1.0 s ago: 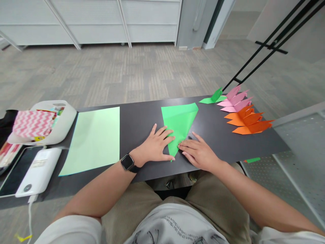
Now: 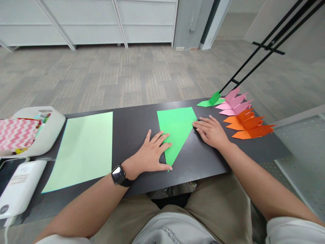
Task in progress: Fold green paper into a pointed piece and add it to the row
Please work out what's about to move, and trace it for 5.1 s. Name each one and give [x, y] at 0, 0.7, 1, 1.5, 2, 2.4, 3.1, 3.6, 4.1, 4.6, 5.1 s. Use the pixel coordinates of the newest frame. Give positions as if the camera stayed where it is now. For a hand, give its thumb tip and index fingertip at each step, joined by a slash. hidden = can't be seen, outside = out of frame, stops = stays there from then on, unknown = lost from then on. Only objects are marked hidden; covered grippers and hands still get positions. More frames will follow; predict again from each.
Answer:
bright green paper sheet: [176, 128] [176, 128] [176, 128] [176, 129] [176, 129] [176, 129] [167, 96] [161, 113] [166, 127] [161, 130] [158, 133]
left hand: [172, 170]/[171, 146] [174, 162]/[172, 142] [173, 165]/[172, 141] [173, 168]/[173, 141] [173, 169]/[172, 141] [169, 151]/[172, 142] [150, 126]/[135, 112] [151, 131]/[118, 109] [152, 137]/[156, 136] [153, 142]/[157, 142] [156, 142]/[155, 138]
right hand: [198, 129]/[191, 125] [196, 130]/[190, 127] [199, 126]/[195, 123] [192, 145]/[184, 141] [200, 119]/[198, 114] [197, 113]/[199, 108] [185, 86]/[188, 65] [184, 133]/[182, 130] [187, 137]/[182, 136] [183, 144]/[177, 141] [185, 139]/[180, 134]

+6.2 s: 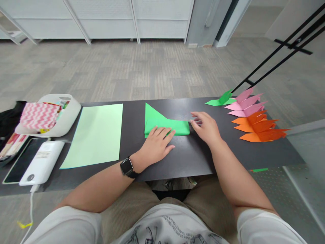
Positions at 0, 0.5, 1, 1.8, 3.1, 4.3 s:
bright green paper sheet: [161, 125] [157, 125] [158, 127] stops
left hand: [174, 146]/[175, 133] [172, 147]/[172, 135] [162, 129]/[159, 124] [158, 132]/[160, 125] [163, 136]/[161, 125] [162, 135]/[160, 124]
right hand: [192, 121]/[189, 114] [182, 129]/[179, 128] [181, 134]/[178, 134] [179, 136]/[176, 134] [178, 142]/[174, 133] [178, 140]/[173, 134]

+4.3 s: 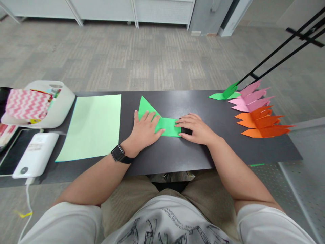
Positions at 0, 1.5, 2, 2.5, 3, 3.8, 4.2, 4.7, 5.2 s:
bright green paper sheet: [157, 122] [159, 123] [159, 123] [159, 123] [161, 123] [160, 125] [160, 124] [161, 127] [161, 127]
left hand: [163, 129]/[161, 118] [166, 130]/[165, 120] [166, 131]/[165, 120] [166, 131]/[165, 121] [163, 129]/[164, 118] [154, 134]/[155, 118] [171, 152]/[168, 135] stops
right hand: [179, 134]/[174, 128] [175, 134]/[170, 129] [176, 134]/[170, 130] [176, 135]/[170, 130] [180, 130]/[175, 128] [176, 132]/[172, 128] [177, 133]/[173, 129] [175, 137]/[173, 133] [171, 135]/[170, 132]

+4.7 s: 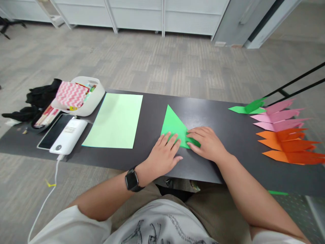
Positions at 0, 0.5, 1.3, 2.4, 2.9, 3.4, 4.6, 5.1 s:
left hand: [182, 158]/[181, 141] [180, 157]/[182, 143] [180, 156]/[182, 143] [181, 157]/[182, 142] [186, 165]/[185, 148] [186, 164]/[186, 148] [178, 161]/[176, 145] [175, 161]/[173, 145]
right hand: [189, 143]/[187, 139] [186, 141]/[185, 137] [182, 131]/[177, 129] [179, 133]/[174, 132] stops

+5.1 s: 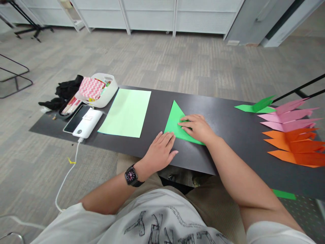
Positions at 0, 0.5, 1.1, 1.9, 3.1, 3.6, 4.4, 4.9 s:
left hand: [177, 151]/[176, 137] [182, 154]/[178, 138] [183, 154]/[178, 138] [180, 153]/[176, 138] [192, 157]/[188, 141] [187, 155]/[185, 141] [184, 153]/[183, 139] [192, 157]/[191, 142]

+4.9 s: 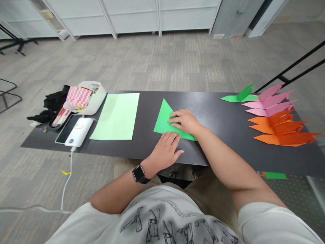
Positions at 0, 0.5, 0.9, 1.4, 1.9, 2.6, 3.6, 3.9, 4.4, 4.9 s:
bright green paper sheet: [168, 122] [168, 122] [168, 122] [168, 122] [168, 122] [167, 122] [169, 123] [171, 123] [180, 120] [187, 131]
left hand: [183, 151]/[181, 138] [189, 158]/[185, 138] [193, 156]/[188, 138] [198, 158]/[192, 139] [199, 159]/[193, 139] [195, 159]/[190, 139] [163, 135]/[164, 129] [164, 132]/[164, 132] [172, 103]/[169, 105] [163, 96]/[161, 101]
right hand: [172, 125]/[167, 123] [172, 125]/[167, 123] [172, 125]/[167, 123] [172, 124]/[168, 123] [172, 124]/[167, 123] [172, 126]/[168, 123] [172, 126]/[167, 122] [174, 120]/[170, 118] [194, 111]/[191, 111] [215, 97]/[210, 101]

